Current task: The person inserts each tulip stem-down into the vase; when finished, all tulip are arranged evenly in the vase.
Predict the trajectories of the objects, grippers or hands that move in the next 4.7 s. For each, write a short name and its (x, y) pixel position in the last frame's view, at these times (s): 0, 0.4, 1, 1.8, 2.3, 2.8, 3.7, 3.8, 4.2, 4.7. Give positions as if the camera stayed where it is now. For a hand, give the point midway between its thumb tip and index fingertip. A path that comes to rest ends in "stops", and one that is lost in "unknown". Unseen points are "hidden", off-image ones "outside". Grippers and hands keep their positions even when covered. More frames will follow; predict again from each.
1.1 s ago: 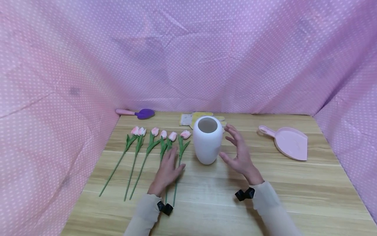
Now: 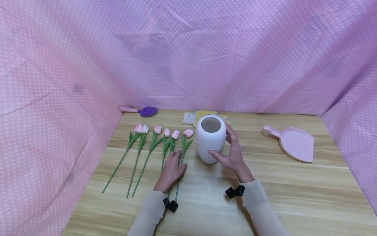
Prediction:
pink tulip with green stem: (182, 161) (182, 161) (182, 161) (180, 160) (179, 156) (174, 152) (160, 147) (157, 146) (151, 146) (146, 142)
left hand: (183, 158) (182, 158) (181, 157) (181, 159) (178, 155) (173, 151) (157, 148) (156, 147) (148, 146) (142, 140)

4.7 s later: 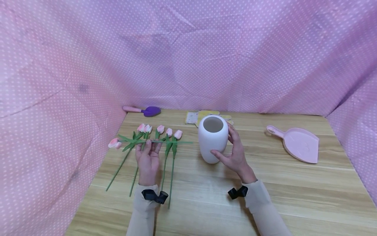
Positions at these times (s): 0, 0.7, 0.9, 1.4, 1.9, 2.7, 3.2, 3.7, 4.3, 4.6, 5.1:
pink tulip with green stem: (149, 142) (145, 131) (147, 127) (151, 119) (161, 114) (179, 103) (196, 98) (208, 103) (215, 113) (218, 122) (216, 126)
left hand: (144, 140) (140, 128) (141, 125) (146, 116) (161, 112) (185, 105) (201, 102) (211, 107) (216, 115) stops

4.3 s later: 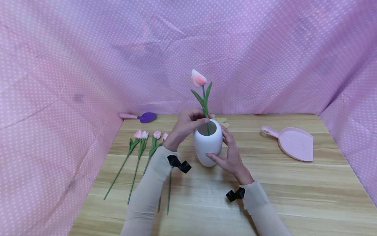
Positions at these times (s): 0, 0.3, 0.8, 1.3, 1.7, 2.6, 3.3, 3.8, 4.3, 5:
pink tulip with green stem: (207, 117) (211, 125) (210, 129) stops
left hand: (208, 118) (209, 120) (207, 121) (192, 107) (169, 105) (163, 142) (167, 161) (171, 169) (171, 164) (168, 165)

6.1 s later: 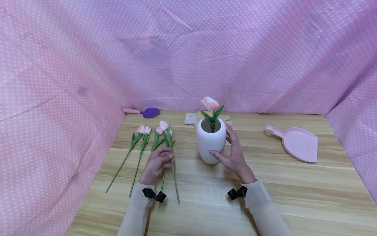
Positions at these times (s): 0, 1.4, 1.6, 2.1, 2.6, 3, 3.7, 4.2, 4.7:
pale pink tulip with green stem: (172, 156) (154, 147) (151, 147) (147, 145) (140, 136) (138, 129) (147, 116) (159, 109) (169, 111)
left hand: (170, 154) (150, 148) (147, 146) (142, 143) (133, 136) (131, 128) (142, 112) (161, 108) (172, 109)

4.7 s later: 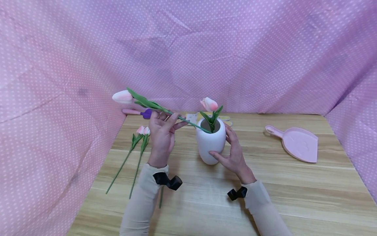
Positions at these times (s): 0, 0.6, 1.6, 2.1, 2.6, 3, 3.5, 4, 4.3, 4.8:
pale pink tulip with green stem: (168, 112) (178, 116) (188, 124) (205, 132) (210, 130) (215, 130) stops
left hand: (171, 110) (187, 118) (196, 125) (204, 131) (206, 130) (202, 131) (174, 120) (161, 125) (161, 136) (160, 153)

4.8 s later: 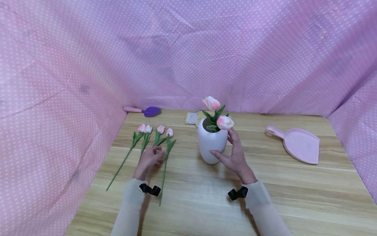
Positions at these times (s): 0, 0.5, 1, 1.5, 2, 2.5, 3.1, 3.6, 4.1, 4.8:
pink-white tulip with green stem: (166, 162) (166, 162) (166, 163) (164, 163) (165, 160) (164, 156) (157, 149) (151, 148) (144, 146) (139, 146)
left hand: (161, 152) (166, 160) (165, 160) (163, 161) (163, 158) (162, 153) (153, 147) (146, 145) (137, 143) (131, 143)

